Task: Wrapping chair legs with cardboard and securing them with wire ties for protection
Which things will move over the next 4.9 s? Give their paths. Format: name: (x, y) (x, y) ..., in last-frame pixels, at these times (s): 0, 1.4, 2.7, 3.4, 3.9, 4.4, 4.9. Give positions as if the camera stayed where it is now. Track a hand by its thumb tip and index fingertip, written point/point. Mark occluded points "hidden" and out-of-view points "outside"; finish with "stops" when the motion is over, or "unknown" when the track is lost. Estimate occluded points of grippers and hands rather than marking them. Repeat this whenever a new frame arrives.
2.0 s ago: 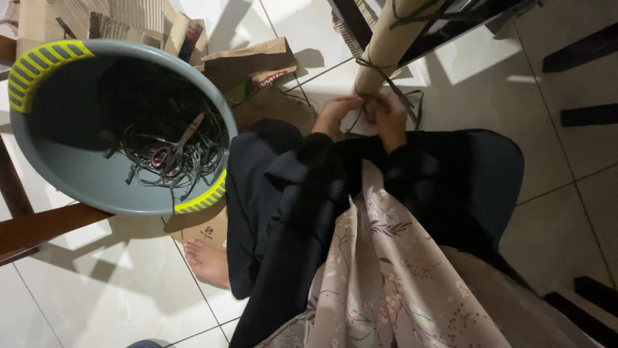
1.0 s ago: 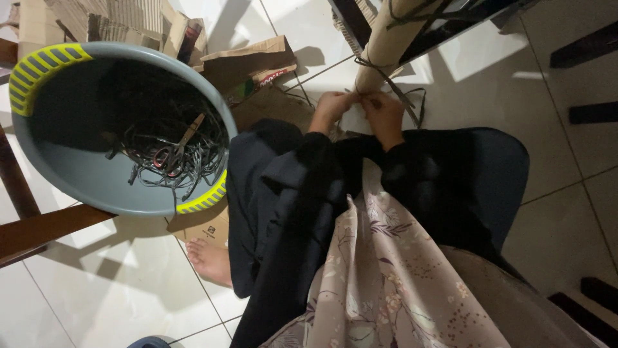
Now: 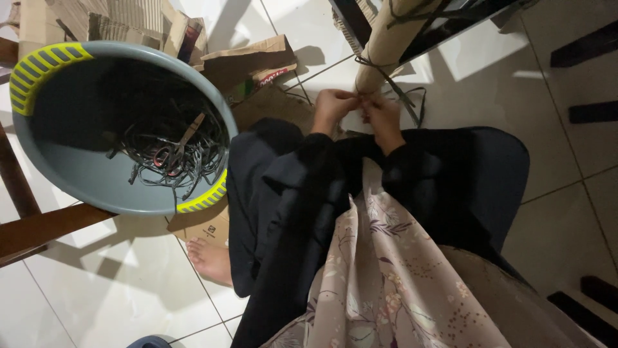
dark wooden chair wrapped in cardboard: (404, 24) (404, 24) outside outside outside (413, 2) (411, 12)
left hand: (363, 99)/(355, 97) (353, 114)/(353, 108) outside (364, 48)/(370, 42) (367, 82)/(384, 68) (401, 92)/(409, 78) (359, 133)/(374, 114)
right hand: (364, 101)/(362, 104) (386, 114)/(390, 111) (369, 57)/(432, 30) (397, 97)/(411, 102) (421, 112)/(458, 100) (461, 97)/(513, 78) (440, 117)/(487, 115)

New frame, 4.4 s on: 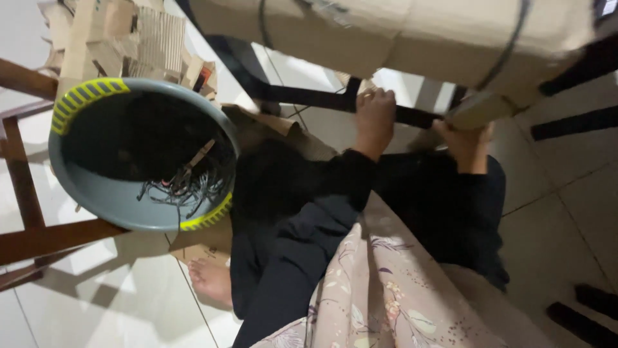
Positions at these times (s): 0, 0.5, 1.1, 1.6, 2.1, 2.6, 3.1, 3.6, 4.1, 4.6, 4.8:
dark wooden chair wrapped in cardboard: (386, 43) (386, 49) (373, 53) stops
torn brown cardboard strip: hidden hidden hidden hidden (354, 130) (381, 153) (371, 116) (319, 94) (349, 102) (358, 101) (359, 101)
black wire tie: hidden hidden (322, 120) (353, 127) (398, 148) (444, 159) (409, 141) (382, 127) (393, 103) (377, 115) (376, 116)
left hand: (384, 115)/(389, 103) (350, 148)/(362, 131) (310, 151)/(309, 142) (326, 160)/(327, 159) (333, 147)/(334, 111) (365, 170)/(373, 120) (358, 131)/(357, 118) (328, 111)/(330, 103) (334, 115)/(336, 107) (364, 144)/(356, 128) (352, 112)/(345, 94)
right hand: (434, 116)/(474, 100) (418, 133)/(456, 128) (317, 118)/(317, 119) (355, 134)/(353, 109) (391, 143)/(381, 138) (432, 155)/(427, 156) (393, 131)/(447, 108) (366, 127)/(376, 108) (384, 103)/(396, 77) (370, 111)/(371, 91) (368, 110)/(369, 89)

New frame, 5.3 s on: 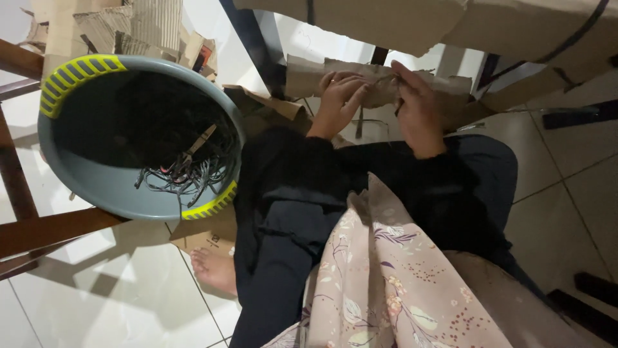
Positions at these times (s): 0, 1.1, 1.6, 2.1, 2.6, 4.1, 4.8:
black wire tie: (398, 106) (381, 89) (380, 91) (375, 104) (369, 115) (366, 111) (365, 112)
left hand: (366, 90)/(373, 88) (371, 77)/(376, 68) (377, 66)/(372, 73) (373, 71)/(371, 72) (366, 71)/(364, 81) (372, 93)/(371, 88) (366, 89)/(366, 88)
right hand: (399, 94)/(388, 73) (374, 90)/(370, 80) (375, 95)/(375, 72) (378, 103)/(373, 95) (370, 118)/(366, 118) (363, 124)/(356, 123) (367, 135)/(363, 137)

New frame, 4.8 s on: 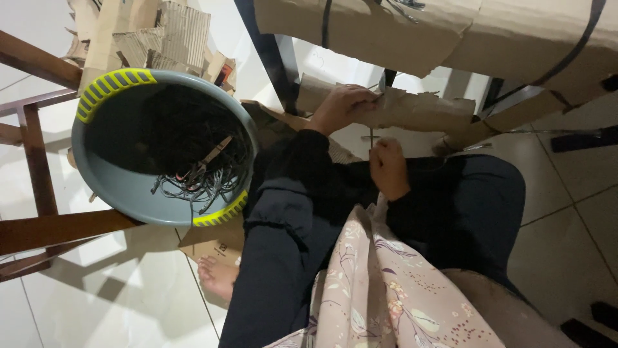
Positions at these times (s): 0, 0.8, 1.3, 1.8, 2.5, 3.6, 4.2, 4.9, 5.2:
black wire tie: (372, 126) (380, 105) (373, 107) (374, 110) (373, 109) (368, 109) (373, 115) (375, 90) (372, 98)
left hand: (374, 104)/(373, 103) (375, 114)/(381, 113) (375, 112)/(372, 115) (372, 106)/(368, 103) (369, 100)/(367, 98) (366, 89)/(365, 84) (370, 101)/(371, 101) (369, 102)/(372, 104) (368, 102)/(370, 88)
right hand: (374, 148)/(370, 150) (379, 113)/(376, 120) (373, 113)/(374, 105) (369, 109)/(372, 110) (370, 114)/(377, 117) (369, 122)/(369, 136) (380, 126)/(377, 135) (372, 102)/(376, 96) (374, 105)/(372, 103)

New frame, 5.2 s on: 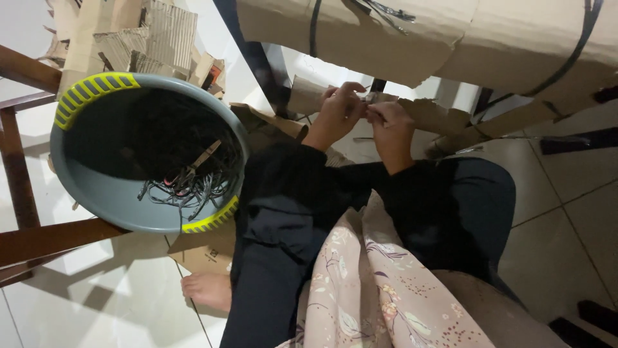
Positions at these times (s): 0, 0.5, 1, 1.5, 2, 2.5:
left hand: (363, 105)/(365, 92) (359, 116)/(359, 86) (359, 116)/(359, 92) (356, 104)/(349, 96) (349, 152)/(349, 140) (356, 196)/(349, 189)
right hand: (369, 109)/(367, 106) (369, 110)/(369, 106) (365, 111)/(366, 112) (370, 125)/(370, 131) (357, 194)/(360, 181) (385, 174)/(396, 158)

